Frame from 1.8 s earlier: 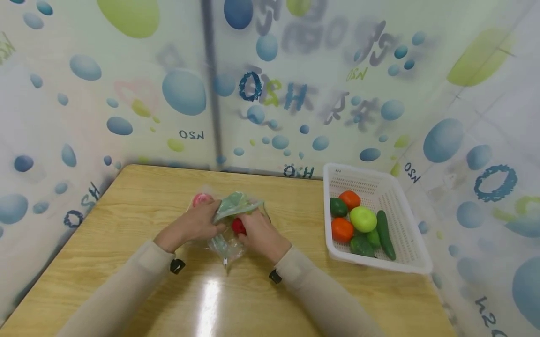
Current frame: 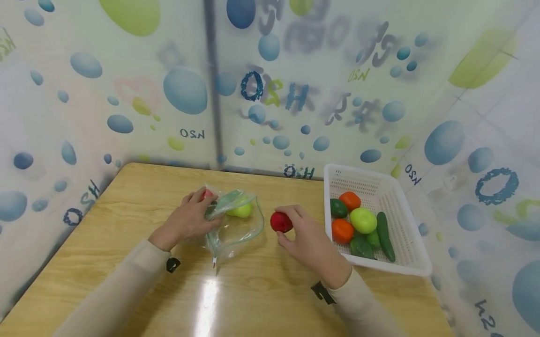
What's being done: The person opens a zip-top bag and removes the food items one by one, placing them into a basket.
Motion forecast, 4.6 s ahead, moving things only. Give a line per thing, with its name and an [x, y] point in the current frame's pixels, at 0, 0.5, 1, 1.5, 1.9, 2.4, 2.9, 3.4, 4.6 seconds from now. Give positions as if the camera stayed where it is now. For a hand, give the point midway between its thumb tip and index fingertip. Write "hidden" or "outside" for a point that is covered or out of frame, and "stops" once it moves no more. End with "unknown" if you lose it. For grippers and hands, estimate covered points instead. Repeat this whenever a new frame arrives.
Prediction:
small dark red fruit: [281, 222] [327, 215] [346, 224] [343, 235] [341, 244] stops
yellow-green pear: [241, 209] [241, 209] [241, 209] [241, 209] [241, 209] [241, 209] [241, 209] [241, 209] [229, 219]
right hand: [272, 223] [320, 214] [339, 222] [334, 235] [334, 233] [314, 215] [258, 223] [221, 224] [230, 224]

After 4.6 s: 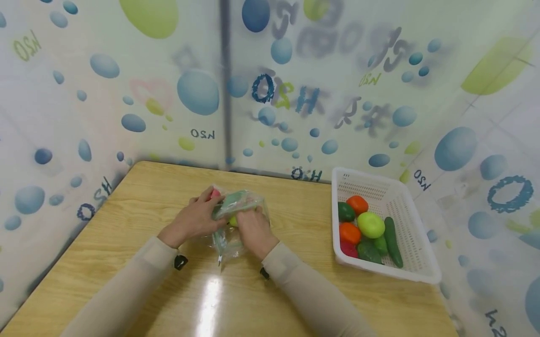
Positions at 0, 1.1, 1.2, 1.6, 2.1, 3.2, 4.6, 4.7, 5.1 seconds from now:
yellow-green pear: [238, 219] [237, 222] [237, 223] [244, 224] [258, 223] [318, 217] [351, 215] stops
right hand: [238, 224] [232, 222] [232, 224] [237, 228] [250, 227] [311, 215] [348, 214] stops

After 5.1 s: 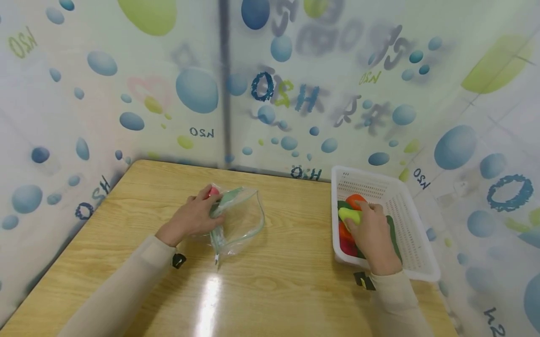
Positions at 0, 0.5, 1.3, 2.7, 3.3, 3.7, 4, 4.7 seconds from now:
clear zip-top bag: [233, 220] [233, 219] [232, 219] [232, 215] [227, 209] [227, 209] [228, 209] [230, 213]
pinkish-red pomegranate: [214, 194] [214, 194] [214, 194] [212, 193] hidden hidden hidden [232, 215]
right hand: [348, 213] [346, 217] [345, 215] [259, 218] [227, 215] [230, 216] [231, 218] [226, 213]

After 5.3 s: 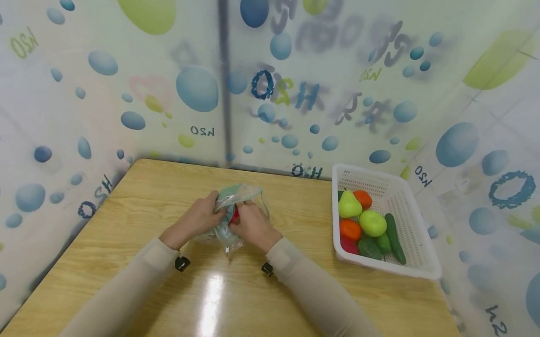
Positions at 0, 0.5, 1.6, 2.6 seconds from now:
clear zip-top bag: [231, 213] [230, 214] [223, 204] [221, 201]
pinkish-red pomegranate: [235, 215] [238, 216] [275, 218] [378, 232]
left hand: [218, 207] [216, 206] [205, 196] [196, 193]
right hand: [228, 214] [232, 212] [270, 221] [372, 226]

